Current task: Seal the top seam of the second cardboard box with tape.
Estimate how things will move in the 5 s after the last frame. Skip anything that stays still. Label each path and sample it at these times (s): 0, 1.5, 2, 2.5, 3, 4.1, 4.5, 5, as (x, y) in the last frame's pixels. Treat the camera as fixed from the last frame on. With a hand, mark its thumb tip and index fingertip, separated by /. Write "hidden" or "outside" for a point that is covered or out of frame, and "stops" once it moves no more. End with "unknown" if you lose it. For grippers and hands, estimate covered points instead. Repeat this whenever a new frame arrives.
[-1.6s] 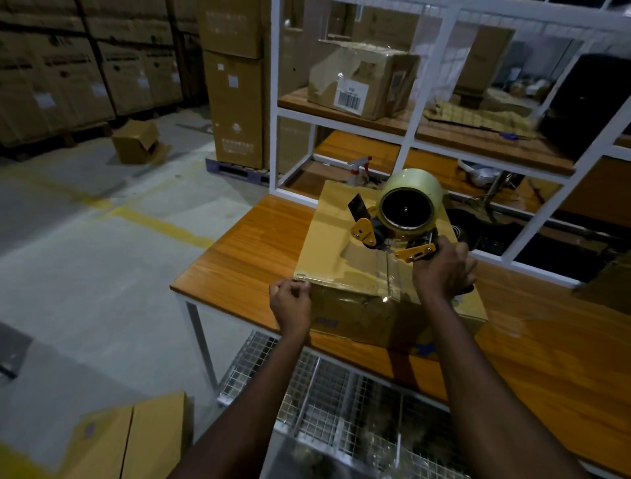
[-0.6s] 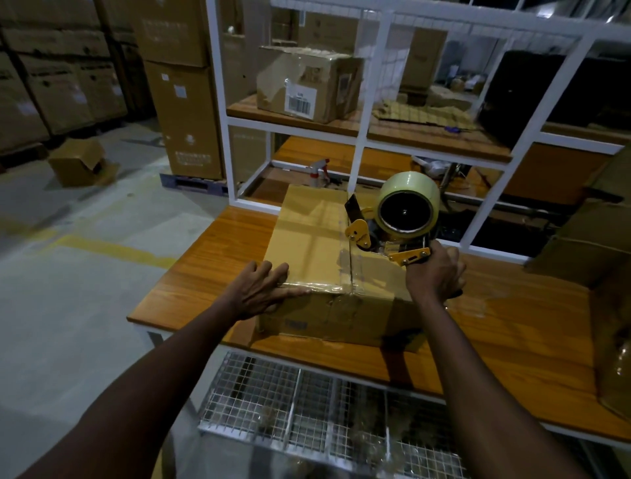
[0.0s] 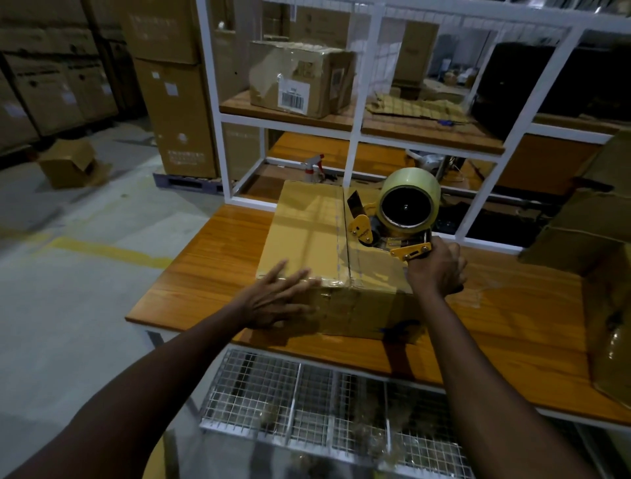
yellow tape dispenser with tape roll: (399, 223) (505, 238) (503, 232) (503, 229) (466, 217) (431, 218) (394, 209) (356, 206)
brown cardboard box with blue logo: (335, 259) (335, 259) (335, 259) (340, 254) (327, 271) (320, 267) (342, 266) (322, 262)
left hand: (289, 325)/(321, 297) (465, 317)/(431, 304) (422, 309)/(424, 284) (438, 298)/(426, 266) (389, 323)/(363, 278) (357, 319)/(360, 273) (340, 319)/(341, 275) (294, 306)/(295, 273)
right hand: (419, 244)/(420, 249) (527, 262)/(527, 263) (522, 258)/(521, 258) (523, 255)/(523, 257) (483, 242)/(483, 243) (450, 240)/(450, 244) (415, 230)/(414, 227) (382, 228)/(383, 223)

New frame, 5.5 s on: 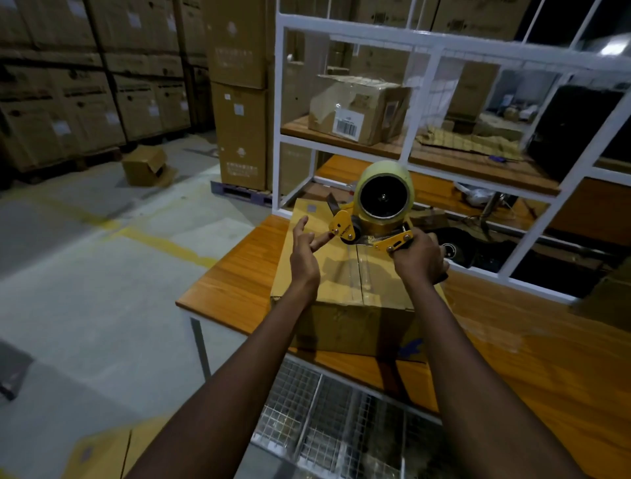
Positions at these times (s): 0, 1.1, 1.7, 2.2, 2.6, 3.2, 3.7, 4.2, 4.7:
yellow tape dispenser with tape roll: (379, 214) (376, 215) (373, 230) (321, 263) (317, 274) (317, 275) (316, 275) (353, 282) (347, 282)
brown cardboard box with blue logo: (355, 279) (355, 279) (355, 279) (355, 279) (355, 279) (355, 279) (355, 279) (360, 282) (373, 282)
left hand: (299, 232)/(303, 221) (336, 242)/(353, 262) (314, 257)/(316, 262) (257, 286)/(260, 294) (265, 291)/(266, 308) (269, 320)/(270, 299) (285, 312)/(274, 292) (286, 310)/(275, 294) (294, 315)/(283, 300)
right hand: (396, 241)/(401, 239) (388, 245)/(396, 239) (393, 253)/(396, 251) (353, 269)/(353, 268) (353, 281)/(354, 274) (353, 283)/(356, 277) (352, 283)/(355, 277) (389, 297)/(392, 283) (388, 299)/(389, 284)

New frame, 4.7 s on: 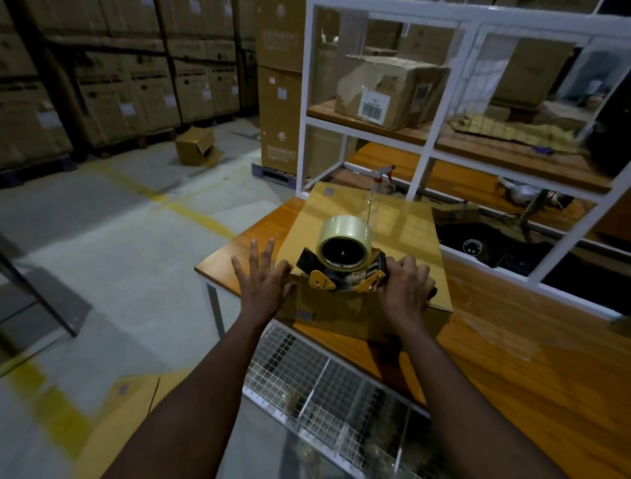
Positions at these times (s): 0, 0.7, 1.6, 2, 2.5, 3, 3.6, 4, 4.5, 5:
yellow tape dispenser with tape roll: (344, 264) (373, 273) (450, 296) (450, 295) (480, 310) (482, 330) (484, 356) (513, 338) (511, 353) (513, 359)
brown cardboard box with blue logo: (365, 265) (381, 271) (391, 273) (390, 275) (390, 273) (386, 272) (376, 268) (369, 263) stops
left hand: (291, 290)/(282, 274) (327, 307)/(314, 269) (383, 317)/(357, 277) (412, 328)/(395, 287) (436, 335)/(428, 291) (442, 341)/(426, 293) (438, 343)/(427, 293) (446, 341)/(426, 295) stops
right hand: (384, 284)/(386, 270) (422, 297)/(423, 281) (504, 325)/(504, 311) (505, 325)/(504, 311) (526, 344)/(529, 325) (511, 357)/(519, 347) (498, 398)/(508, 390) (539, 381)/(546, 378) (513, 383)/(531, 388) (519, 383)/(557, 378)

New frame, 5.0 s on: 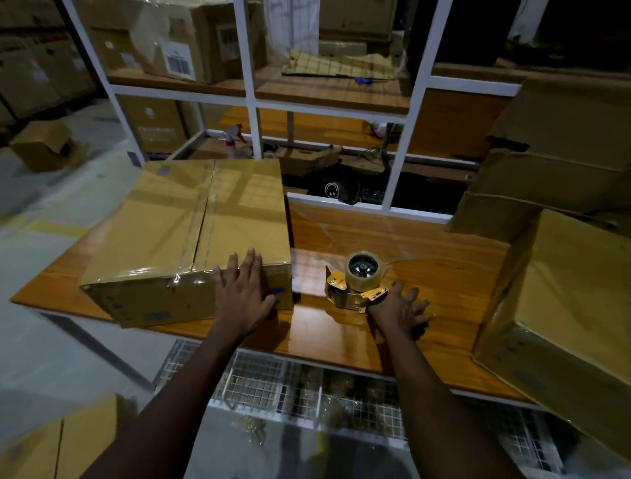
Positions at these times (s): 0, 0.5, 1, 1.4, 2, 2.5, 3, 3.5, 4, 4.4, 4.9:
left hand: (274, 293)/(255, 255) (161, 275)/(150, 252) (99, 311)/(83, 286) (127, 315)/(97, 287) (98, 291)/(100, 290) (102, 292)/(84, 296) (95, 280)/(98, 260) (94, 281)/(100, 260) (166, 276)/(162, 251) (168, 275)/(164, 254) (199, 267)/(194, 248)
right hand: (364, 303)/(394, 287) (231, 244)/(243, 223) (121, 248)/(132, 233) (121, 266)/(128, 243) (121, 267)/(128, 243) (88, 285)/(125, 247) (125, 276)/(151, 248) (162, 279)/(191, 235) (170, 275)/(192, 237) (214, 273)/(218, 239) (257, 268)/(255, 238)

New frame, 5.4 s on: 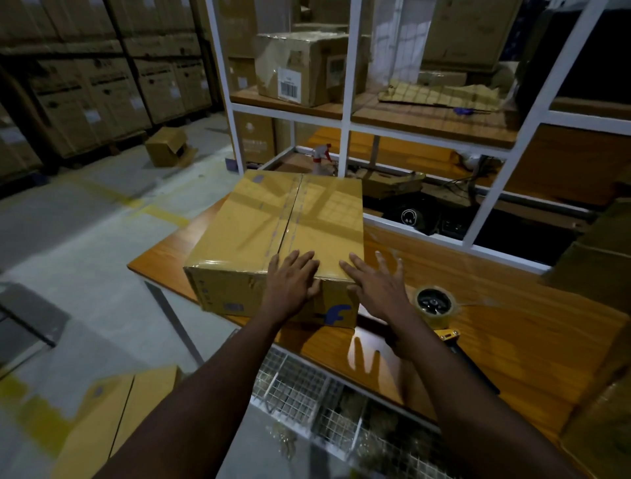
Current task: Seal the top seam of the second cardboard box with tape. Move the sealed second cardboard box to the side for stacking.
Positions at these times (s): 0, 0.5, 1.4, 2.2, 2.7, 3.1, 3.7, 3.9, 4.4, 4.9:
brown cardboard box with blue logo: (283, 247) (283, 247) (283, 247) (277, 244) (268, 243) (279, 256) outside hidden outside outside
left hand: (317, 280)/(313, 265) (338, 285)/(327, 270) (323, 281)/(319, 261) (204, 270)/(204, 248) (222, 298)/(216, 258) (219, 306)/(216, 265) (543, 376)/(597, 313) outside outside (304, 297)/(286, 225)
right hand: (347, 283)/(342, 258) (356, 291)/(348, 268) (351, 286)/(349, 271) (346, 290)/(353, 267) (302, 303)/(328, 270) (317, 327)/(348, 291) outside unknown

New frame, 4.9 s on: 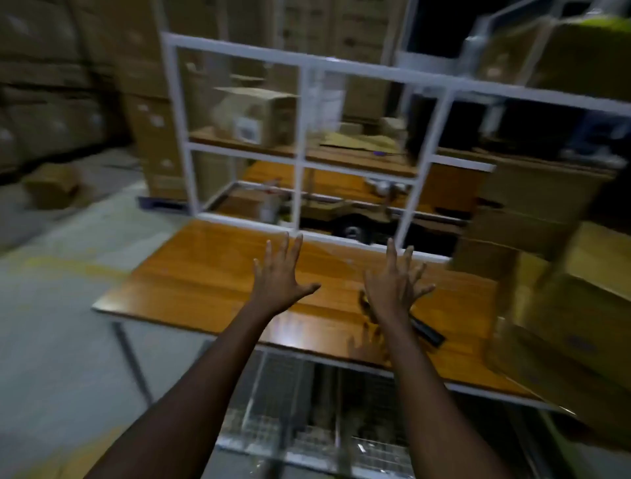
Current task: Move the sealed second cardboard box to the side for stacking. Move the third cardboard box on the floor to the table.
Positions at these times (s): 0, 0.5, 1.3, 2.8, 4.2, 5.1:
yellow tape dispenser with tape roll: (419, 329) (419, 329) (419, 329) (419, 329) (419, 329) (378, 314)
brown cardboard box with blue logo: (64, 466) (64, 466) outside outside (208, 278) (237, 268)
left hand: (321, 283)/(299, 233) outside outside outside (272, 300)/(261, 273) (332, 261)/(317, 247)
right hand: (366, 269)/(391, 243) outside/(16, 349) outside outside (319, 286)/(327, 274) (401, 325)/(410, 316)

